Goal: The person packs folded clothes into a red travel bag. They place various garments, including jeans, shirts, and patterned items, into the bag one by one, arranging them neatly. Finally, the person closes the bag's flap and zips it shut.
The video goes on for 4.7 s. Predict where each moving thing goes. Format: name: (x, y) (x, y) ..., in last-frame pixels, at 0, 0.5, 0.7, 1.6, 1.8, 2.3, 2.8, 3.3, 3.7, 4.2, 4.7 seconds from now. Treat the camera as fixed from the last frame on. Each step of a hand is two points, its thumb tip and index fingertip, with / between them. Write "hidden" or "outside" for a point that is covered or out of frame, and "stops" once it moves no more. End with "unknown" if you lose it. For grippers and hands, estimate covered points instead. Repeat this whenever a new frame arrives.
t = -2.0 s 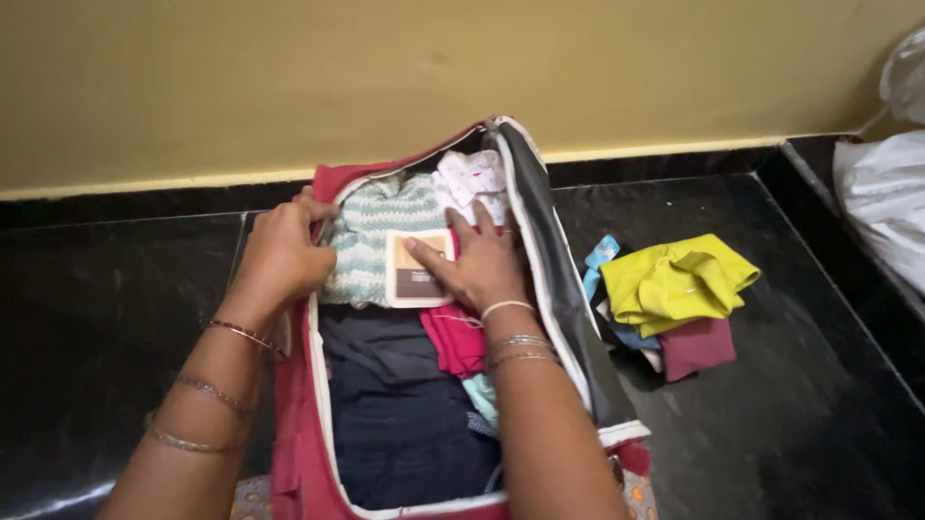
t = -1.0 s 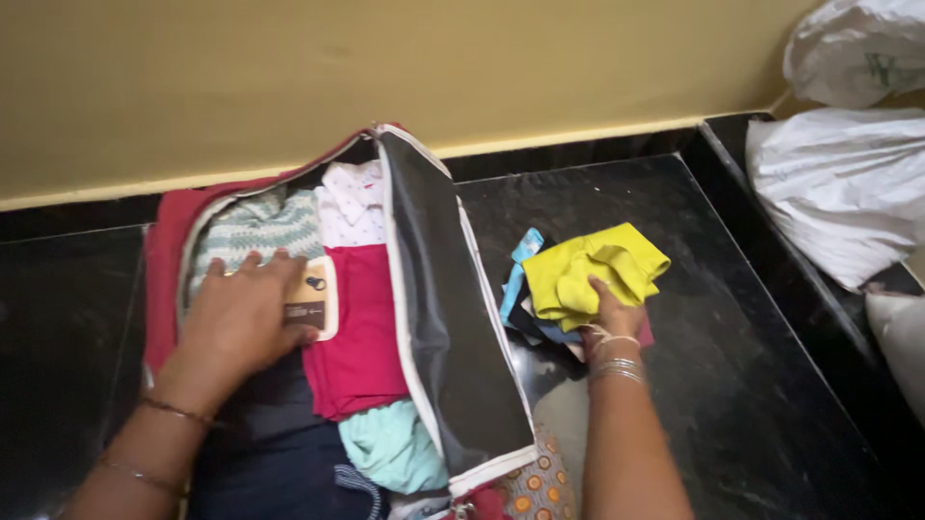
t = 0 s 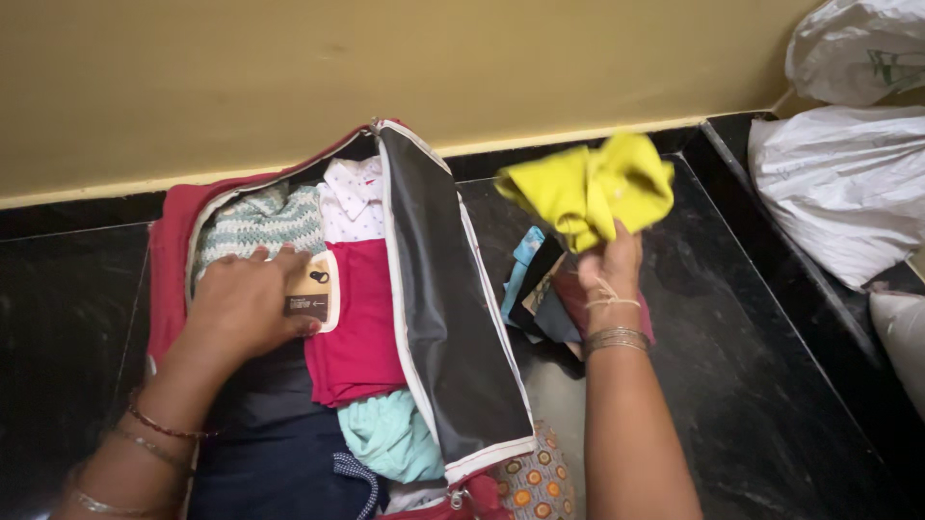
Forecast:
yellow polo shirt: (593, 189) (301, 200) (358, 212) (387, 263) (375, 260) (356, 212) stops
dusty pink garment: (575, 296) (575, 296) (575, 296) (575, 296) (575, 296) (600, 309) (608, 308) (612, 305) (610, 207) (275, 295) (355, 386)
left hand: (313, 330)/(303, 259) (313, 322)/(298, 255) (299, 321)/(288, 253) (379, 232)/(374, 218) (400, 241)/(371, 205) (391, 252)/(366, 214) (385, 254)/(356, 214) (391, 255)/(364, 212) (390, 231)/(368, 197) (203, 217)/(273, 235) (326, 401)/(304, 432)
right hand: (608, 209)/(615, 191) (374, 192)/(381, 157) (423, 196)/(435, 158) (408, 234)/(424, 217) (409, 229)/(411, 215) (620, 311)/(646, 324) (620, 323)/(625, 330) (612, 326)/(618, 320) (605, 214)/(608, 187) (338, 265)/(336, 235) (381, 254)/(366, 225)

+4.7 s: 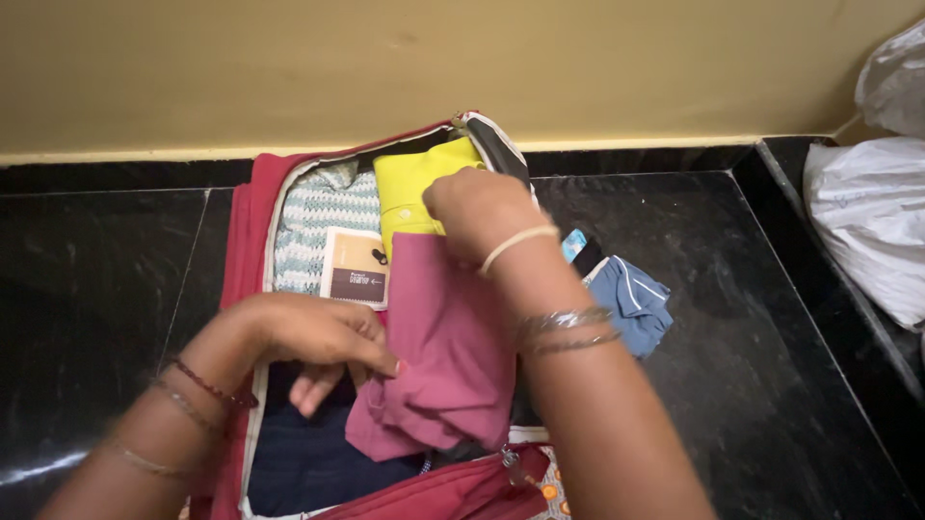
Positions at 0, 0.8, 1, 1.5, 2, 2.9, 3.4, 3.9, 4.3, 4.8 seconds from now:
dusty pink garment: (441, 347) (455, 316) (454, 364) (467, 351) stops
blue and cream garment bundle: (630, 303) (630, 303) (630, 303) (610, 301) (609, 297) (615, 301) (622, 282) (434, 150) (314, 354) (321, 342)
left hand: (390, 365)/(363, 394) (415, 318)/(465, 266) (414, 369)/(465, 254) (426, 377)/(470, 253) (426, 378)/(469, 255) (436, 387)/(473, 257) (430, 384)/(471, 255) (330, 271)/(329, 218) (259, 293)/(278, 226) (246, 304)/(278, 225)
right hand: (451, 232)/(438, 204) (412, 356)/(434, 333) (434, 314)/(423, 292) (600, 311)/(641, 324) (613, 316)/(619, 326) (621, 322)/(624, 333) (641, 292)/(640, 287) (548, 210)/(532, 151) (358, 277)/(352, 245) (359, 391)/(367, 331)

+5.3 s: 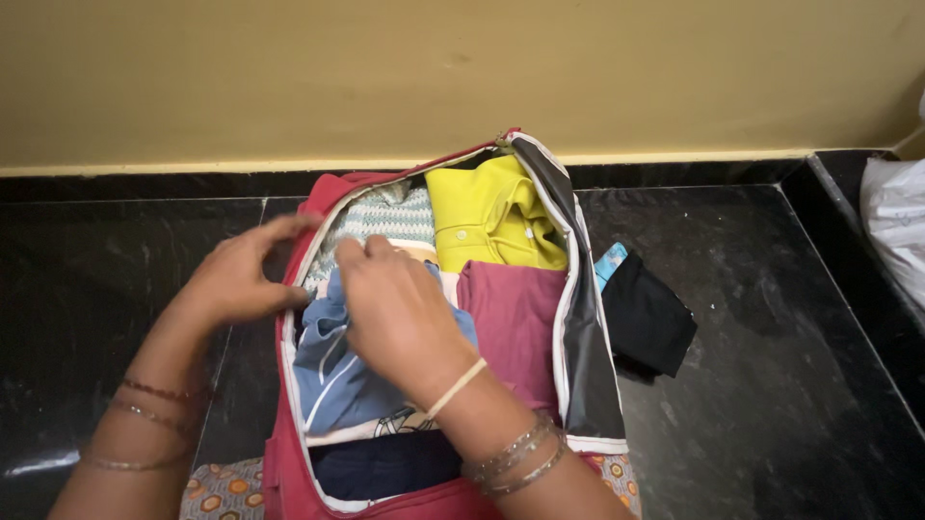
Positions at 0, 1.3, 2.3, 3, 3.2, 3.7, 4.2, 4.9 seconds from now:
blue and cream garment bundle: (361, 361) (409, 342) (403, 368) stops
black folded garment: (646, 316) (646, 316) (645, 314) (639, 324) (638, 325) (665, 373) (667, 380) (766, 331)
left hand: (305, 299)/(308, 215) (392, 255)/(399, 201) (427, 294)/(405, 220) (427, 298)/(405, 222) (428, 300)/(407, 223) (431, 301)/(413, 221) (428, 297)/(410, 220) (425, 290)/(406, 212)
right hand: (359, 308)/(349, 272) (326, 366)/(325, 327) (640, 311)/(669, 288) (593, 311)/(651, 270) (605, 332)/(633, 285) (593, 387)/(617, 342) (630, 401)/(655, 358) (775, 335)/(777, 326)

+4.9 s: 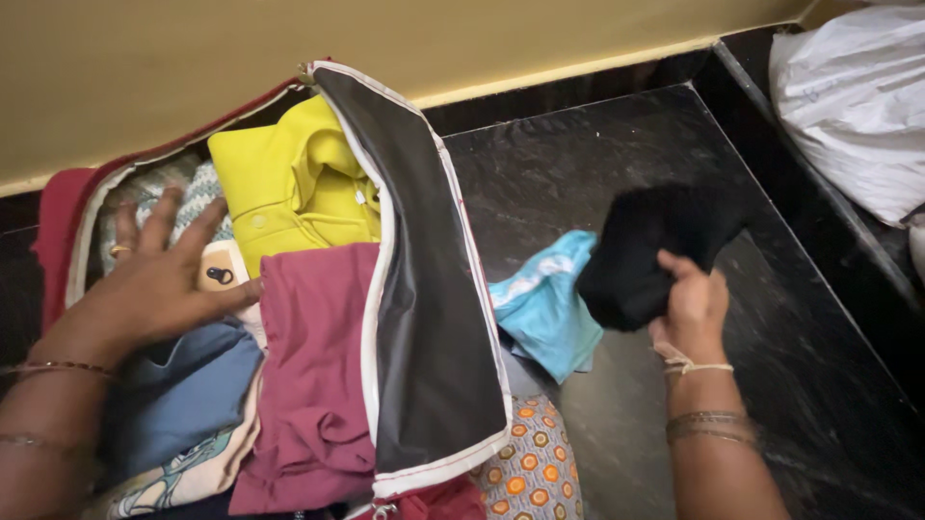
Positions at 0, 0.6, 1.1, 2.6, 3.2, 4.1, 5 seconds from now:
black folded garment: (658, 253) (157, 50) (87, 273) (116, 277) stops
turquoise shirt with patterned stripe: (546, 303) (546, 303) (546, 303) (546, 303) (552, 318) (555, 306) (160, 168)
left hand: (257, 296)/(216, 206) (120, 253)/(110, 213) (75, 258)/(63, 228) (303, 303)/(239, 207) (317, 307)/(243, 200) (316, 306)/(242, 196) (301, 238)/(281, 192)
right hand: (665, 256)/(669, 244) (202, 166)/(143, 67) (72, 289)/(88, 216) (485, 184)/(498, 167) (581, 311)/(597, 299) (581, 302)/(599, 296) (300, 96)/(321, 43)

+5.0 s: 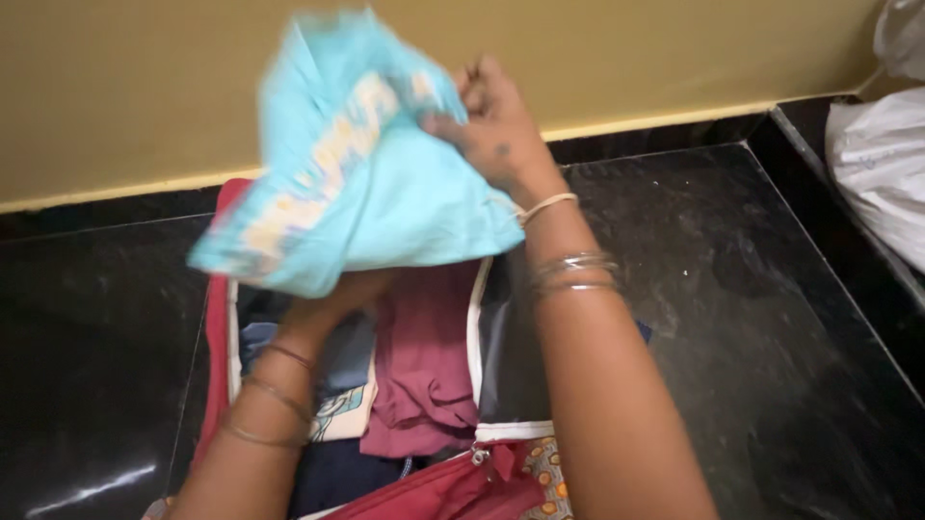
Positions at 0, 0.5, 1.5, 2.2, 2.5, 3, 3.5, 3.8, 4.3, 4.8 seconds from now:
turquoise shirt with patterned stripe: (361, 173) (363, 204) (401, 216) (412, 213) stops
dark denim shorts: (643, 332) (643, 332) (643, 332) (643, 332) (643, 332) (581, 330) (596, 324) (656, 145) (386, 359) (441, 373)
left hand: (403, 239)/(391, 200) (251, 171)/(261, 159) (387, 204)/(389, 178) (406, 210)/(397, 172) (413, 222)/(405, 177) (428, 236)/(409, 189) (421, 223)/(409, 171) (346, 180)/(353, 154) (353, 359)/(357, 237) (470, 425)/(476, 314)
right hand: (429, 127)/(452, 89) (437, 142)/(423, 120) (374, 251)/(415, 208) (369, 296)/(405, 219) (554, 207)/(561, 204) (576, 355)/(603, 377) (619, 315)/(620, 316) (641, 192)/(679, 122) (394, 277)/(364, 253) (477, 267)/(492, 248)

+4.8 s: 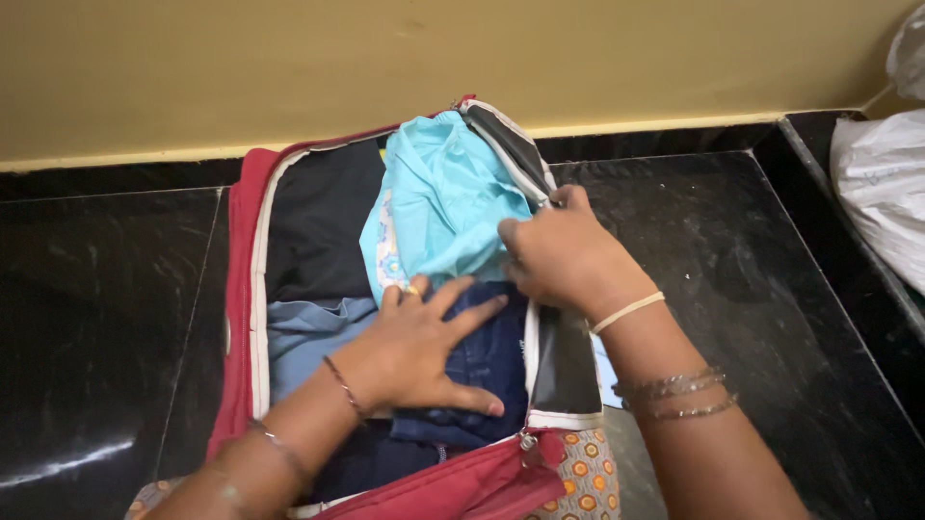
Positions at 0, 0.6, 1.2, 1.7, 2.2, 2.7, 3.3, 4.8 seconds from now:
red travel bag: (397, 318) (397, 318) (397, 318) (397, 318) (397, 318) (397, 318) (380, 322) (375, 308)
dark denim shorts: (470, 361) (444, 351) stops
pale blue folded cloth: (604, 373) (590, 364) (612, 146) (296, 394) stops
left hand: (490, 416)/(497, 304) (464, 370)/(490, 290) (241, 319)/(240, 226) (253, 312)/(207, 335) (281, 280)/(237, 320) (288, 243)/(244, 234) (471, 224)/(458, 163) (272, 148)/(240, 127)
right hand: (501, 256)/(517, 236) (593, 376)/(646, 379) (623, 195)/(641, 171) (304, 367)/(277, 318) (357, 315)/(345, 257) (564, 230)/(535, 257) (632, 194)/(622, 195) (420, 438)/(494, 349)

